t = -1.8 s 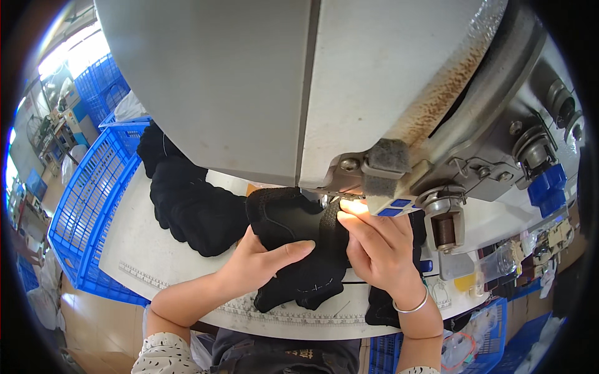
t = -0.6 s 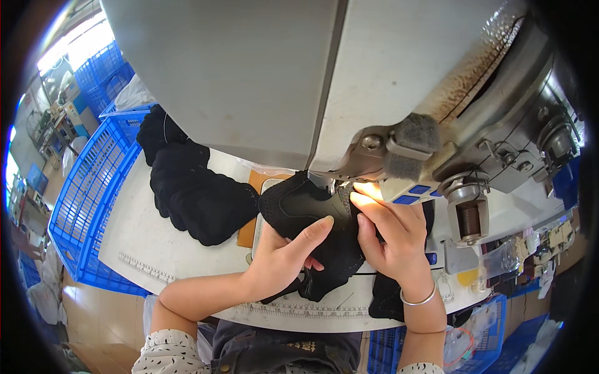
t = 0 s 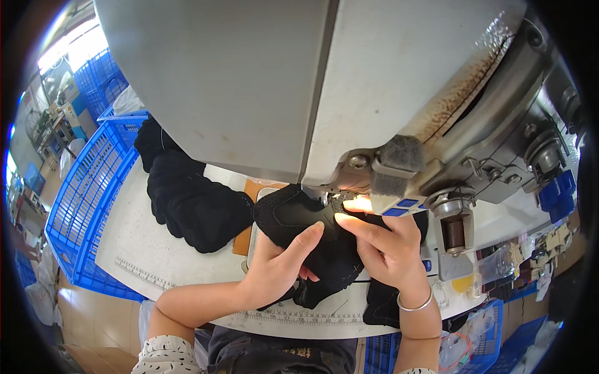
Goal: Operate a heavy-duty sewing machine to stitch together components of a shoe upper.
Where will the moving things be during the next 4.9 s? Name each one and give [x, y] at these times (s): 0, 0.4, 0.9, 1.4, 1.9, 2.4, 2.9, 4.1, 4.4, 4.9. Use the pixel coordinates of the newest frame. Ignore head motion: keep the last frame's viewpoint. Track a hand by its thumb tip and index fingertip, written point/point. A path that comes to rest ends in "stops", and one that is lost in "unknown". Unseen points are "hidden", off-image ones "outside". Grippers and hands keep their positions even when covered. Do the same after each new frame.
black shoe upper piece with stitched overlay: [311, 234] [311, 233] [311, 234] [308, 228] [309, 225] [314, 224] [307, 220] [300, 224] stops
left hand: [323, 227]/[324, 222] [324, 228]/[324, 222] [328, 236]/[325, 228] [321, 228]/[317, 220] [313, 213]/[313, 198] [309, 206]/[310, 197] [313, 211]/[315, 209] [285, 208]/[293, 211] [289, 215]/[294, 218] [290, 212]/[301, 208]
right hand: [358, 231]/[346, 212] [369, 233]/[345, 220] [371, 233]/[352, 221] [368, 235]/[351, 222] [361, 237]/[347, 222] [358, 231]/[350, 212] stops

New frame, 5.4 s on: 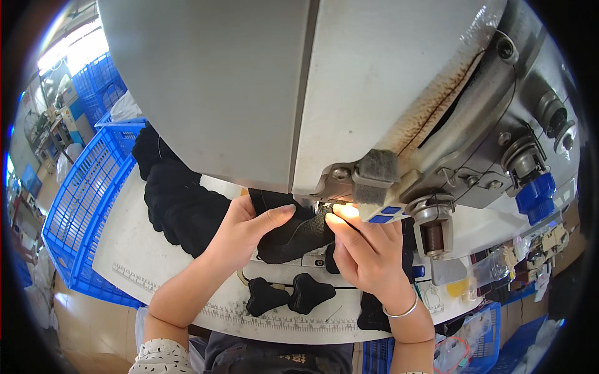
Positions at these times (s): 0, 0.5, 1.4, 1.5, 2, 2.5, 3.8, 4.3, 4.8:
black shoe upper piece with stitched overlay: [292, 230] [291, 230] [299, 232] [298, 233] [299, 232] [299, 230] [296, 215] [217, 225] [217, 225]
left hand: [289, 207]/[298, 206] [292, 205]/[296, 200] [301, 230]/[300, 233] [302, 231]/[301, 237] [307, 233]/[305, 246] [311, 230]/[304, 246] [295, 213]/[294, 230] [204, 234]/[194, 249] [269, 303]/[262, 278]
right hand: [348, 240]/[337, 224] [348, 239]/[336, 221] [347, 245]/[342, 223] [346, 245]/[342, 224] [347, 240]/[339, 224] [349, 231]/[339, 218] [343, 234]/[335, 218] [370, 281]/[366, 271] [374, 269]/[381, 255]

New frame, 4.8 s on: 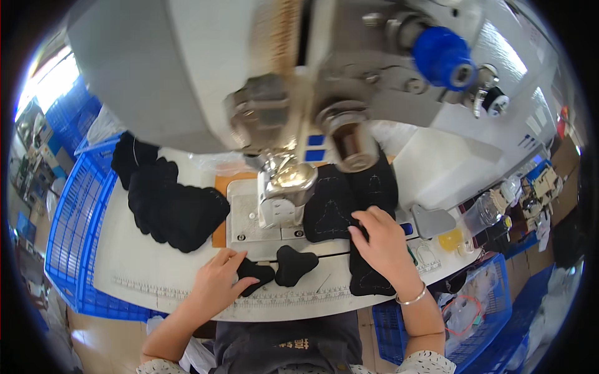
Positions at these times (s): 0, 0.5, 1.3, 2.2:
small black three-lobed overlay patch: [254, 275] [251, 275] [278, 293] [268, 302]
black fabric panel with white guide marks: [329, 206] [328, 202] [301, 252] [248, 268]
left hand: [257, 284]/[245, 260] [249, 278]/[237, 261] [277, 288]/[268, 281] [258, 281]/[278, 268]
right hand: [354, 232]/[358, 216] [334, 210]/[340, 181] [341, 253]/[342, 237] [294, 299]/[301, 293]

